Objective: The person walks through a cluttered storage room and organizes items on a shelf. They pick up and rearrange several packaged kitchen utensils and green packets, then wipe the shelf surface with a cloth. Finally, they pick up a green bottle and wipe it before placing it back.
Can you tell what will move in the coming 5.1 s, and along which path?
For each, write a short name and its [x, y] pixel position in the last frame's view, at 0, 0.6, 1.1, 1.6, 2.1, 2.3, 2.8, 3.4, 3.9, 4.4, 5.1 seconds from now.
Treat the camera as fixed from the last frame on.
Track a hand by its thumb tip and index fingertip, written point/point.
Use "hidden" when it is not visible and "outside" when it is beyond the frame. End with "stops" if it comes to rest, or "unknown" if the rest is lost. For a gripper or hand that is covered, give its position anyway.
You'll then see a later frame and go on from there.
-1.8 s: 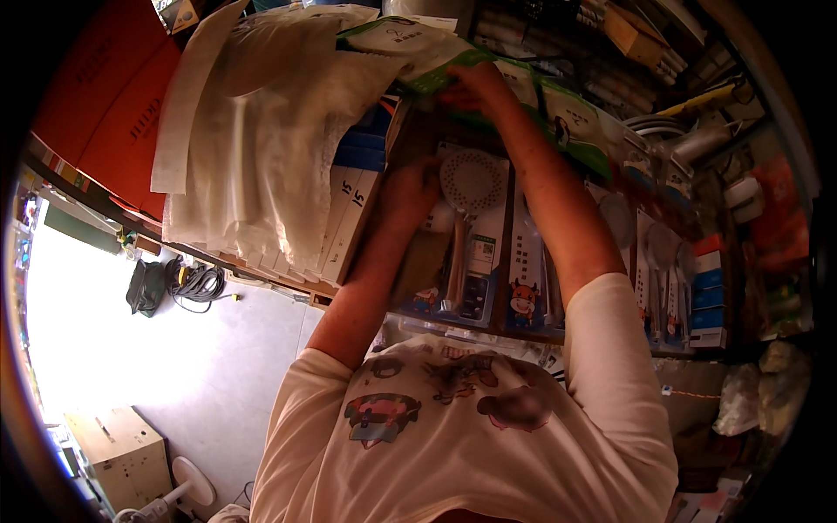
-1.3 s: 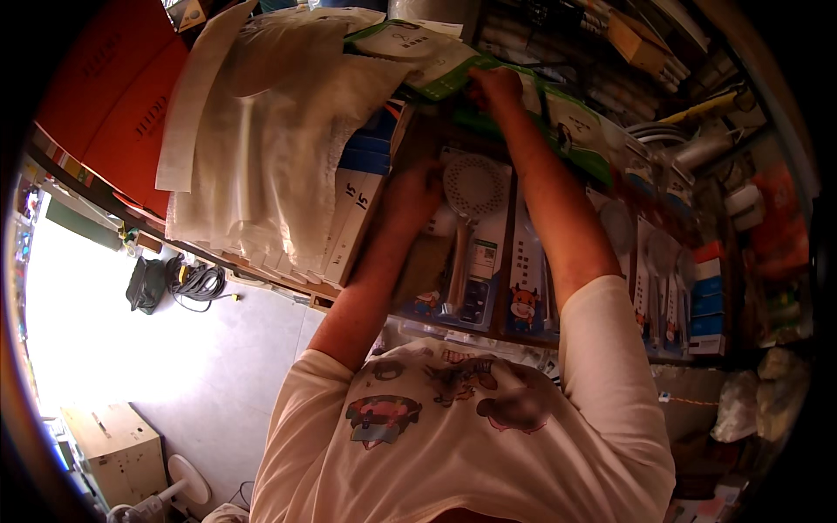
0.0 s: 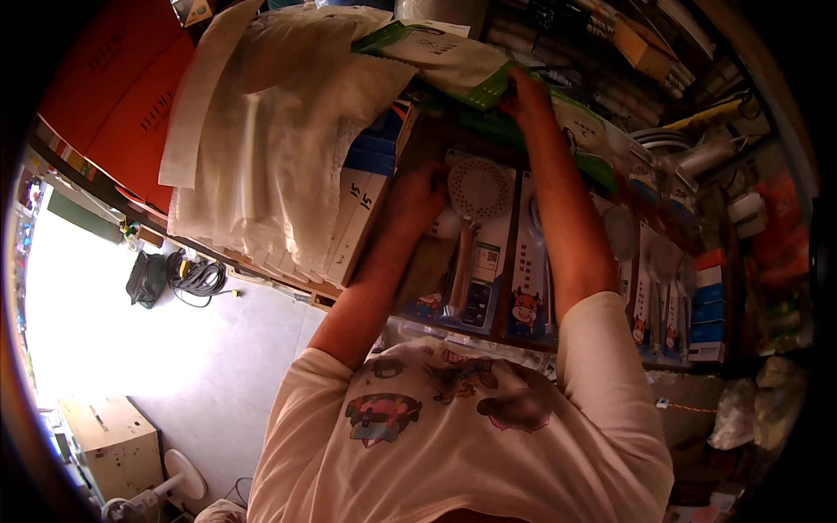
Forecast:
green and white packet: [442, 58] [503, 74] [586, 128] [578, 124] [586, 129] [586, 129] [586, 129] [586, 129] [586, 129] hidden hidden
green and white packet: hidden [437, 57] [437, 57] [437, 57] [437, 57] [437, 57] [423, 53] [505, 73] [650, 124] [640, 158] [640, 162]
left hand: [441, 181]/[442, 167] [439, 182]/[440, 168] [442, 178]/[445, 164] [436, 178]/[438, 164] [437, 179]/[438, 166] [438, 179]/[439, 166] [439, 182]/[441, 167] [434, 182]/[436, 166] [432, 176]/[436, 162] [424, 174]/[429, 162] [420, 173]/[426, 162]
right hand: [509, 64]/[505, 73] [557, 87]/[552, 87] [608, 155]/[605, 151] [592, 153]/[591, 150] [573, 127]/[554, 121] [499, 95]/[488, 97] [453, 76]/[453, 78] [531, 83]/[521, 75] [663, 151]/[660, 143] [644, 172]/[638, 172] [648, 171]/[644, 170]

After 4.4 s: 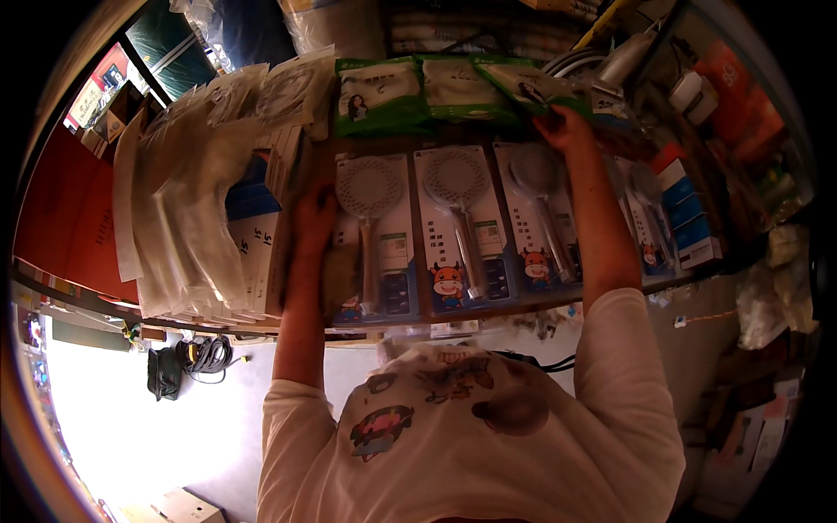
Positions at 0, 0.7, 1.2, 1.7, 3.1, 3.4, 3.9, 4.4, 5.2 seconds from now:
green and white packet: [531, 86] [541, 92] [543, 96] stops
beige cleaning cloth: [340, 273] [340, 273] [340, 273] [340, 273] [445, 332] [512, 326] [498, 272] stops
packaged shower head with blue back: [370, 235] [370, 235] [370, 235] [370, 235] [370, 235] [370, 235] [371, 238] [363, 241] [340, 243]
left hand: [330, 194]/[332, 181] [325, 195]/[327, 182] [322, 193]/[326, 184] [327, 192]/[330, 184] [434, 337]/[432, 311] [494, 324]/[495, 293] [410, 322]/[397, 287] [384, 318]/[378, 295] [322, 308]/[328, 289]
right hand: [553, 100]/[549, 102] [560, 97]/[557, 98] [554, 116]/[551, 113] [553, 209]/[554, 183] [501, 289]/[505, 231] [494, 323]/[484, 279] [489, 265]/[492, 242] [493, 262]/[497, 239] [497, 259]/[500, 238]

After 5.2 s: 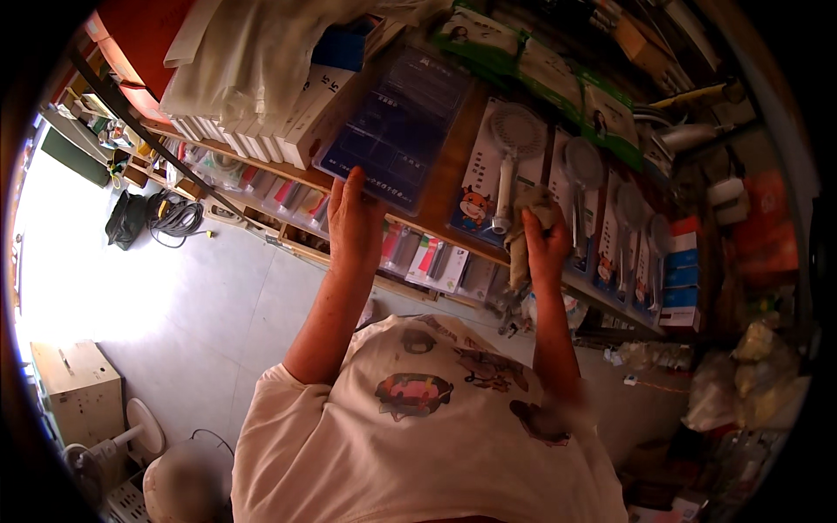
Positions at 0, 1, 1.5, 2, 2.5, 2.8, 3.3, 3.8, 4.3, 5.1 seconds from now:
beige cleaning cloth: [528, 225] [527, 226] [532, 228] [595, 251] [588, 251] [587, 250] [584, 250] [585, 251] [590, 257] [517, 206]
packaged shower head with blue back: [504, 170] [504, 170] [504, 170] [504, 176] [503, 152] [511, 161] [503, 163] stops
packaged shower head with blue back: [577, 199] [577, 199] [577, 199] [577, 199] [577, 199] [577, 199] [577, 199] [577, 199] [577, 199] [569, 213]
left hand: [352, 170]/[364, 158] [338, 216]/[313, 185] [501, 255]/[521, 209] [493, 254]/[507, 210] [498, 196]/[475, 162] [494, 215]/[479, 184] [464, 219]/[465, 220] [469, 270]/[469, 284] [580, 290]/[595, 240] [533, 208]/[528, 182]
right hand: [527, 212]/[535, 198] [526, 214]/[536, 196] [533, 219]/[543, 203] [607, 238]/[611, 235] [598, 241]/[602, 236] [597, 242]/[601, 237] [595, 243]/[598, 239] [595, 243]/[598, 238] [595, 259]/[599, 244] [536, 283]/[570, 246]

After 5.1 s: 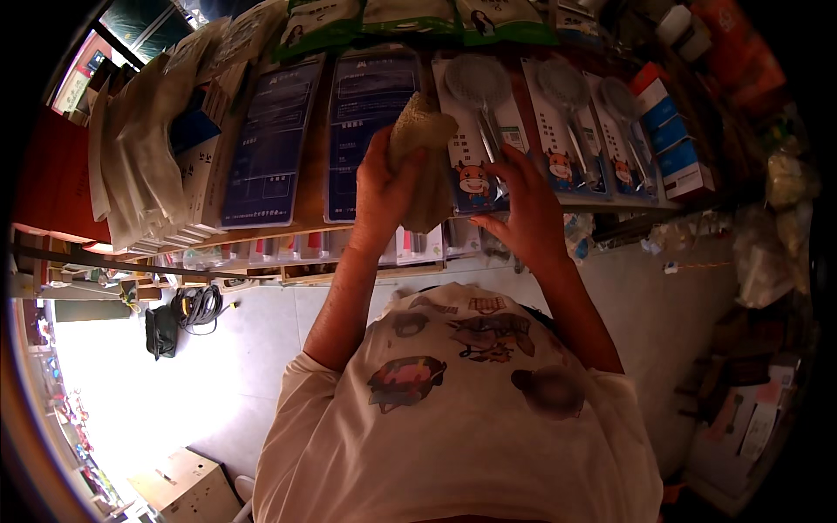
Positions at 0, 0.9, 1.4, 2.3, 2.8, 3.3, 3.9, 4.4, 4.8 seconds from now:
packaged shower head with blue back: [566, 126] [566, 126] [566, 126] [569, 144] [595, 136] [568, 124] stops
packaged shower head with blue back: [624, 136] [624, 136] [624, 136] [624, 136] [624, 136] [624, 136] [624, 136] [622, 139] [645, 156]
left hand: [419, 151]/[406, 128] [420, 155]/[413, 134] [429, 165]/[423, 140] stops
right hand: [480, 221]/[493, 165] [510, 182]/[488, 204] [525, 209]/[523, 207] [554, 225]/[587, 178] [650, 205]/[622, 185] [615, 182]/[587, 183] [615, 199]/[602, 212] [618, 212]/[645, 175] [643, 212]/[668, 189]

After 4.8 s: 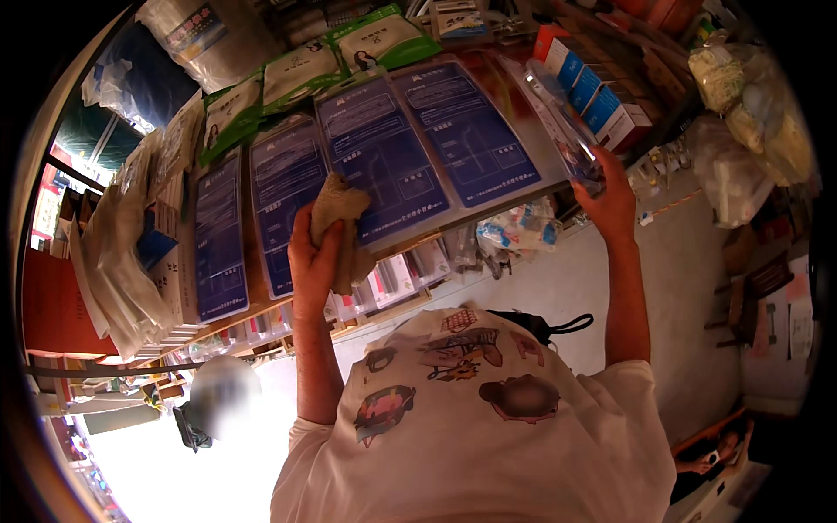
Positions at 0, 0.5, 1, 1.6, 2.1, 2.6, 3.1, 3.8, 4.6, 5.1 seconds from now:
beige cleaning cloth: [341, 220] [341, 221] [337, 221] [307, 231] [462, 299] [600, 312] [659, 318] [678, 286] [682, 228] [708, 216]
packaged shower head with blue back: [562, 124] [541, 114] [550, 111] [549, 108] [549, 108] [549, 108] [549, 108] [549, 108] hidden hidden
right hand: [578, 182]/[594, 148] [590, 161]/[576, 167] [593, 161]/[581, 164] [590, 245]/[578, 236] [494, 320]/[469, 288] [616, 316]/[603, 297] [673, 319]/[663, 307] [688, 289]/[678, 278] [687, 242]/[677, 220] [715, 224]/[706, 211]

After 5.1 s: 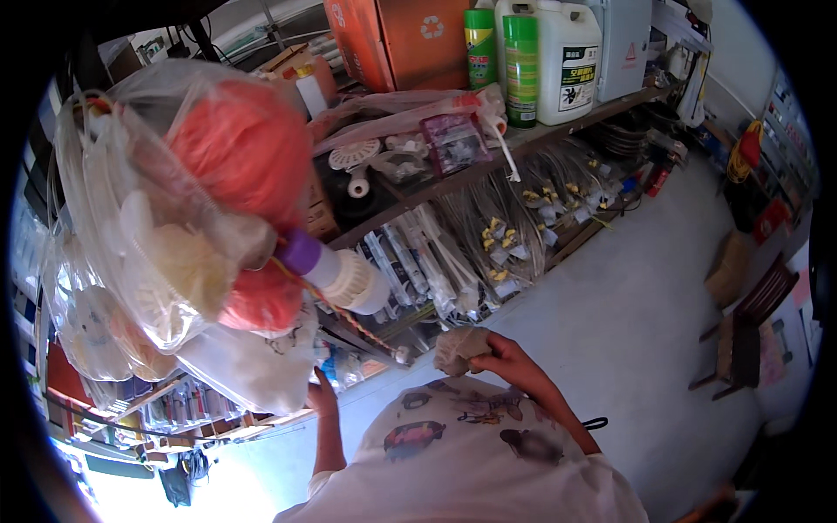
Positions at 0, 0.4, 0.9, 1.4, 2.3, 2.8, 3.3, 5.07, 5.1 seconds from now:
beige cleaning cloth: [462, 349] [560, 317] [586, 310] [572, 276] [599, 167] [634, 67] [629, 49] [609, 137] [609, 129]
green spray can: [521, 71] [521, 71] [521, 71] [521, 71] [512, 65] [585, 81] [606, 91] [590, 88] [592, 87]
twisted orange wire with white plug: [356, 324] [386, 314] [370, 324] [368, 353] stops
left hand: [319, 367]/[298, 360] [443, 319]/[438, 308] [417, 334]/[397, 332] [491, 289]/[486, 278] [530, 87]/[492, 66] [577, 111]/[560, 72] [616, 138]/[592, 91] [583, 59]/[568, 58] [589, 61]/[571, 58]
right hand: [474, 361]/[466, 339] [576, 331]/[563, 313] [603, 317]/[588, 304] [593, 283]/[576, 271] [623, 178]/[606, 165] [637, 91]/[631, 59] [652, 51]/[617, 34] [607, 137]/[589, 116] [605, 131]/[591, 107]

